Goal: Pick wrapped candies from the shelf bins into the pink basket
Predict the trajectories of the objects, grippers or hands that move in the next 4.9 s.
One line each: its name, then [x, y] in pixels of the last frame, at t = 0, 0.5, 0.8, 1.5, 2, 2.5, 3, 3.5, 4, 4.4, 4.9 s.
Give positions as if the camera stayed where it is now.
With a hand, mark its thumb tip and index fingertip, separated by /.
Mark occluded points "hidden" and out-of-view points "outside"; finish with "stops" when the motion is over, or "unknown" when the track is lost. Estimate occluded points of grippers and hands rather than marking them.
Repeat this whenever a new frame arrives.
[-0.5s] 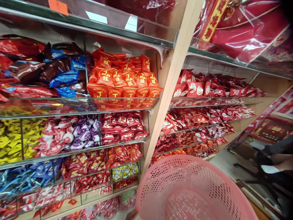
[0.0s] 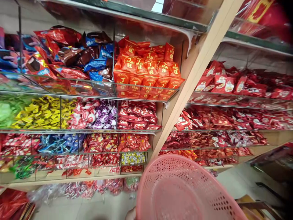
pink perforated plastic basket: hidden [162, 203] [147, 208] [111, 218] [116, 209] [116, 203] [119, 202] [117, 205] [118, 203] [121, 200] [121, 199]
red wrapped candy with gold spot: hidden hidden hidden hidden hidden hidden [137, 150] [114, 178] [117, 183] stops

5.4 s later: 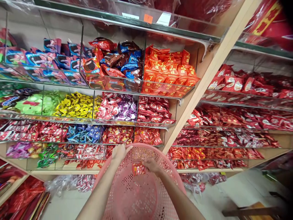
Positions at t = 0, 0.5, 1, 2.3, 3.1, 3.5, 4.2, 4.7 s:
red wrapped candy with gold spot: hidden hidden [135, 139] [134, 170] [127, 170] stops
red wrapped candy with gold spot: hidden hidden hidden hidden hidden [145, 133] [147, 141] [130, 179]
right hand: [141, 162]/[146, 167] [144, 158]/[147, 163] [135, 138]/[138, 141] [139, 166]/[143, 171] [140, 144]/[139, 146] [144, 133]/[143, 129] [147, 143]/[147, 143] [135, 174]/[139, 169]

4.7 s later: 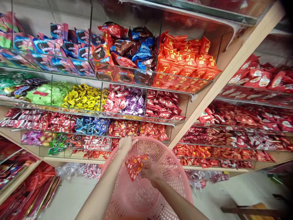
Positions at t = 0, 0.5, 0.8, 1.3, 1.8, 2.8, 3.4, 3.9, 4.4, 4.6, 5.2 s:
red wrapped candy with gold spot: hidden hidden hidden hidden hidden [158, 136] [144, 146] [142, 156] stops

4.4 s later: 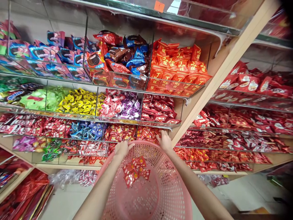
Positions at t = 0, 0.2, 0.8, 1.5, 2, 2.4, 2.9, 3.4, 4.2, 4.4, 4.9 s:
red wrapped candy with gold spot: hidden hidden [157, 135] [128, 161] [129, 165] [129, 165] [129, 165] [129, 165] [129, 165] [129, 165] hidden
red wrapped candy with gold spot: hidden hidden hidden hidden hidden hidden [158, 139] [141, 170] [139, 172] [138, 172] hidden
right hand: [157, 135]/[159, 132] [156, 135]/[159, 129] [157, 138]/[159, 130] [132, 169]/[127, 158] [152, 139]/[152, 136] [156, 139]/[160, 133] [158, 139]/[161, 133] [146, 176]/[143, 161] [147, 173]/[139, 166] [145, 172]/[138, 166] [134, 176]/[129, 173]

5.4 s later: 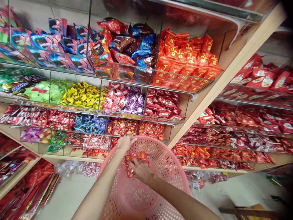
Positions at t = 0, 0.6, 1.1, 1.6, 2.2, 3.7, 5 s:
red wrapped candy with gold spot: hidden [156, 130] [157, 129] [139, 154] stops
red wrapped candy with gold spot: hidden hidden hidden hidden [155, 131] [144, 165] [144, 164]
right hand: [133, 175]/[129, 164] [154, 133]/[156, 128] [156, 132]/[159, 128] [145, 155]/[141, 152] [154, 133]/[154, 132] [145, 158]/[149, 163] [160, 139]/[161, 132]

